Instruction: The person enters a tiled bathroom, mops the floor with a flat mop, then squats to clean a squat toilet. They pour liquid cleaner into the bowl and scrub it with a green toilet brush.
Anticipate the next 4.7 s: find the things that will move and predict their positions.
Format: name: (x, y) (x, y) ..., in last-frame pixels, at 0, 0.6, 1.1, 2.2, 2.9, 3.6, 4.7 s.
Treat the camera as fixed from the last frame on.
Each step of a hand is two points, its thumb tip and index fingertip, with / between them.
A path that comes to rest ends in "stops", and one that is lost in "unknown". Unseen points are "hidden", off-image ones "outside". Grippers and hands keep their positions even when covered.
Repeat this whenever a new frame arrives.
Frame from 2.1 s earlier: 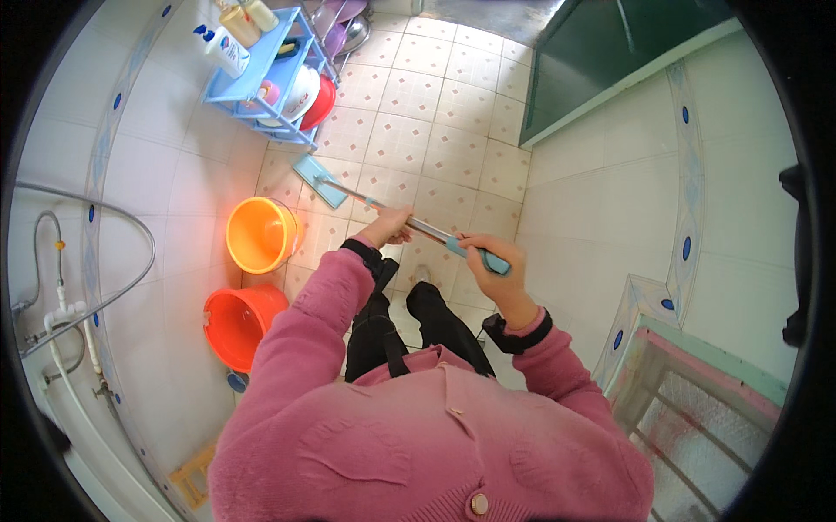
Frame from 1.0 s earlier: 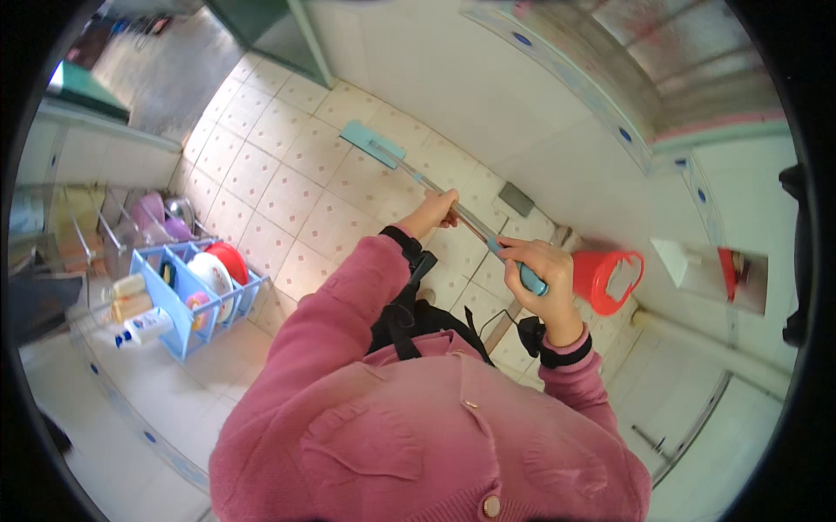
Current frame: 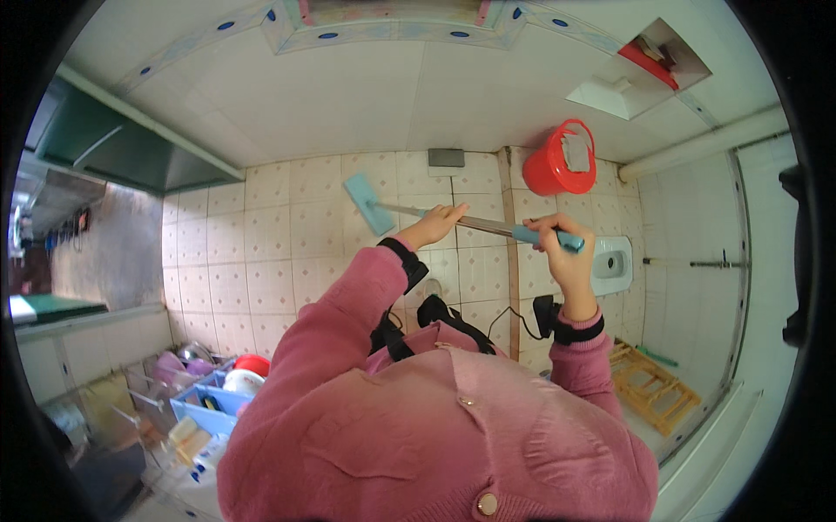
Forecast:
flat mop with blue head: (431, 215) (339, 166) (321, 85) (310, 130) (328, 115) stops
white cleaner bottle with orange cap: (622, 86) (622, 86) (622, 86) hidden hidden (587, 78) (660, 157)
left hand: (460, 211)/(458, 213) (373, 183)/(370, 187) (332, 134)/(331, 142) (299, 89)/(298, 102) (490, 135)/(492, 122) (595, 91)/(579, 73) (656, 166)/(655, 149)
right hand: (541, 226)/(535, 229) (407, 101)/(404, 111) (322, 36)/(328, 42) (483, 189)/(482, 183) (594, 270)/(603, 259) (643, 238)/(644, 235) (686, 208)/(687, 205)

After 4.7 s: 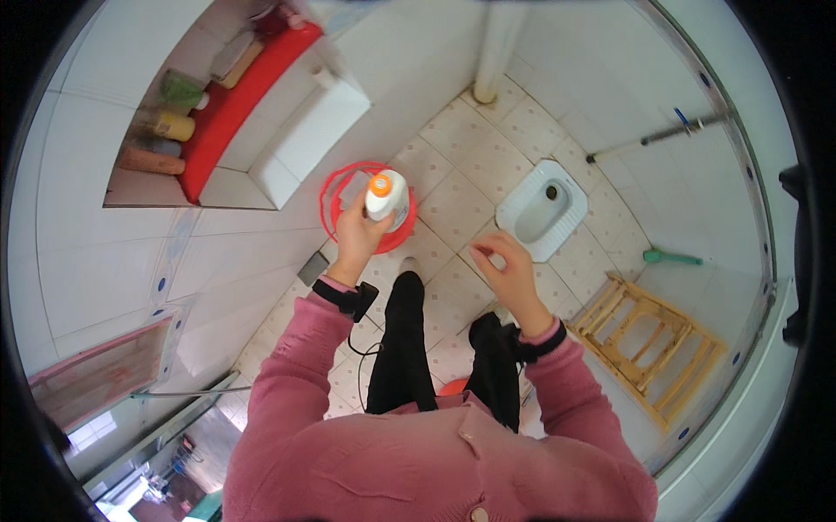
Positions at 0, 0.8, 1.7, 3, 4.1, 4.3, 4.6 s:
white cleaner bottle with orange cap: (384, 196) (692, 368) (714, 413) (591, 253) (558, 258) stops
left hand: (392, 212)/(374, 184) (562, 304)/(575, 277) (570, 310)/(580, 281) (570, 254)/(567, 248) (545, 265)/(546, 267) stops
right hand: (476, 254)/(477, 243) (594, 292)/(605, 284) (617, 285)/(610, 280) (581, 248)/(582, 239) (553, 255)/(554, 250) stops

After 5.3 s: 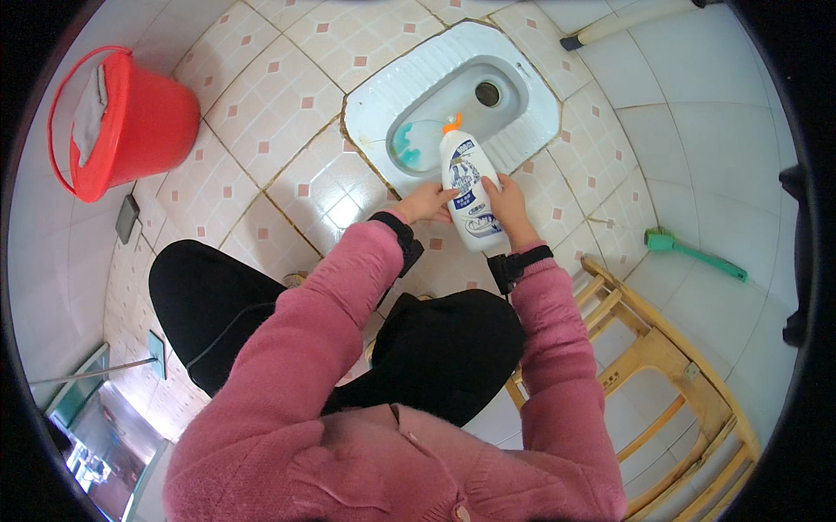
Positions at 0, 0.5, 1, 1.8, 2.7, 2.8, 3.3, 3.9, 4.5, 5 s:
white cleaner bottle with orange cap: (470, 188) (461, 186) (480, 226) (482, 218) (465, 226) (468, 226) (454, 210) (470, 185) (455, 195) (449, 184)
left hand: (458, 189)/(458, 198) (450, 190)/(452, 198) (470, 230)/(470, 235) (470, 223)/(470, 230) (459, 232)/(461, 236) (461, 233)/(464, 237) (447, 216)/(450, 222) (461, 185)/(459, 194) (445, 196)/(443, 203) (439, 181)/(433, 191)
right hand: (483, 178)/(492, 175) (473, 175)/(484, 171) (494, 216)/(501, 213) (493, 209)/(503, 205) (478, 213)/(484, 206) (480, 215)/(486, 207) (466, 197)/(473, 191) (485, 176)/(492, 174) (468, 185)/(476, 182) (463, 175)/(464, 177)

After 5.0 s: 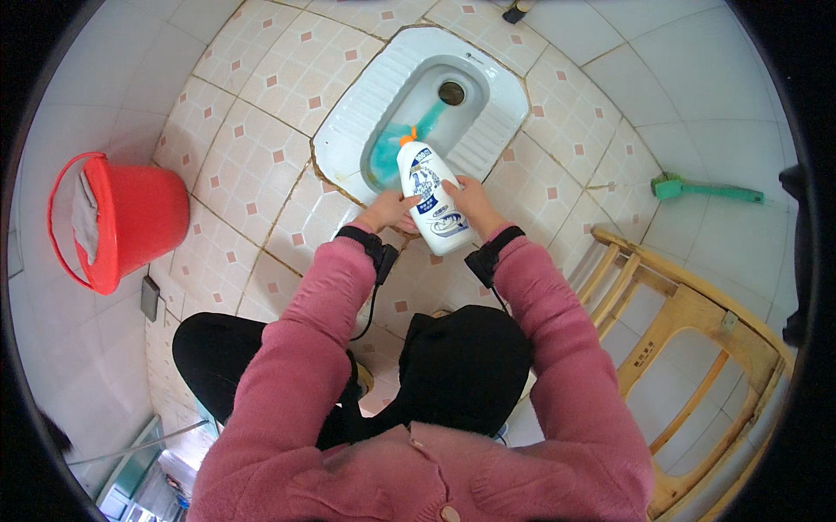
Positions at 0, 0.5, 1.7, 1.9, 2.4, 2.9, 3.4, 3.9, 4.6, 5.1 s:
white cleaner bottle with orange cap: (432, 196) (449, 222) (441, 230) (441, 230) (430, 203) (417, 204) (366, 163) (247, 127) (247, 156) (247, 156)
left hand: (421, 196)/(420, 207) (438, 225)/(440, 235) (431, 235)/(434, 240) (433, 236)/(434, 240) (424, 213)/(418, 193) (405, 208)/(399, 187) (357, 180)/(345, 163) (261, 147)/(248, 143) (307, 184)/(295, 184) (400, 151)/(402, 140)
right hand: (443, 183)/(447, 184) (458, 208)/(462, 206) (452, 217)/(457, 211) (452, 220)/(456, 212) (453, 196)/(453, 177) (434, 143)/(426, 137) (413, 130)/(404, 112) (471, 162)/(468, 151) (553, 161)/(551, 163) (632, 133)/(628, 134)

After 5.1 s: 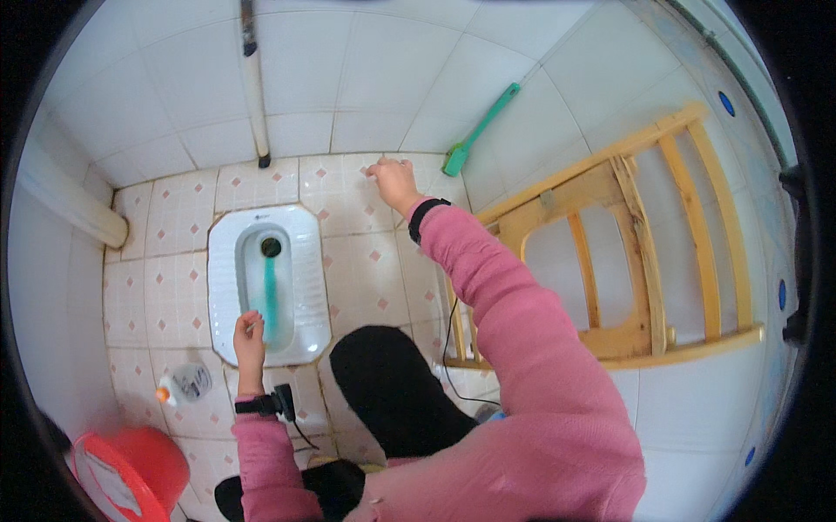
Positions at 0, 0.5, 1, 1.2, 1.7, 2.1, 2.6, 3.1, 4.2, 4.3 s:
green toilet brush: (481, 128) (484, 124) (490, 148) (479, 143) (319, 239) (301, 277) (289, 295) (311, 309) (305, 297) (304, 296)
left hand: (260, 321)/(256, 313) (272, 309)/(270, 307) (264, 325)/(263, 323) (268, 334)/(265, 331) (267, 363)/(265, 358) (273, 378)/(271, 374) (272, 382)/(271, 378) stops
right hand: (375, 176)/(374, 179) (471, 124)/(474, 124) (487, 133)/(489, 134) (477, 135)/(476, 133) (331, 238)/(326, 231) (298, 281)/(296, 280) (282, 299)/(296, 294) (290, 324)/(298, 316) stops

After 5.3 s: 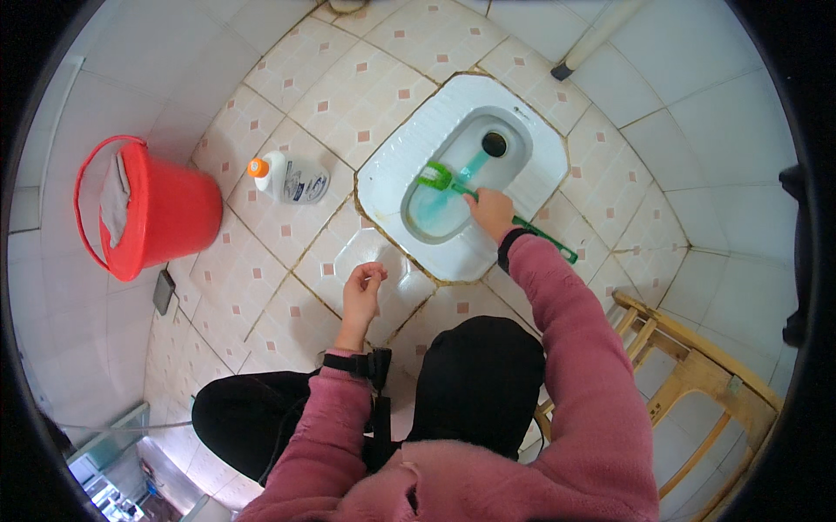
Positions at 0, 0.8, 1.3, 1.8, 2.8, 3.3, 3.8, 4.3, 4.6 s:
green toilet brush: (496, 210) (491, 229) (489, 216) (526, 213) (516, 163) (515, 166) (517, 157) (530, 156) (488, 175)
left hand: (379, 271)/(380, 266) (393, 272)/(394, 265) (394, 265)/(396, 260) (419, 248)/(423, 240) (380, 267)/(381, 261) (385, 266)/(386, 261) (384, 264)/(385, 258) (385, 260)/(386, 254) (395, 266)/(396, 260)
right hand: (467, 196)/(480, 202) (456, 228)/(469, 226) (461, 209)/(474, 213) (503, 212)/(500, 207) (502, 172)/(487, 175) (503, 175)/(486, 179) (506, 165)/(489, 168) (514, 166)/(498, 167) (475, 187)/(461, 193)

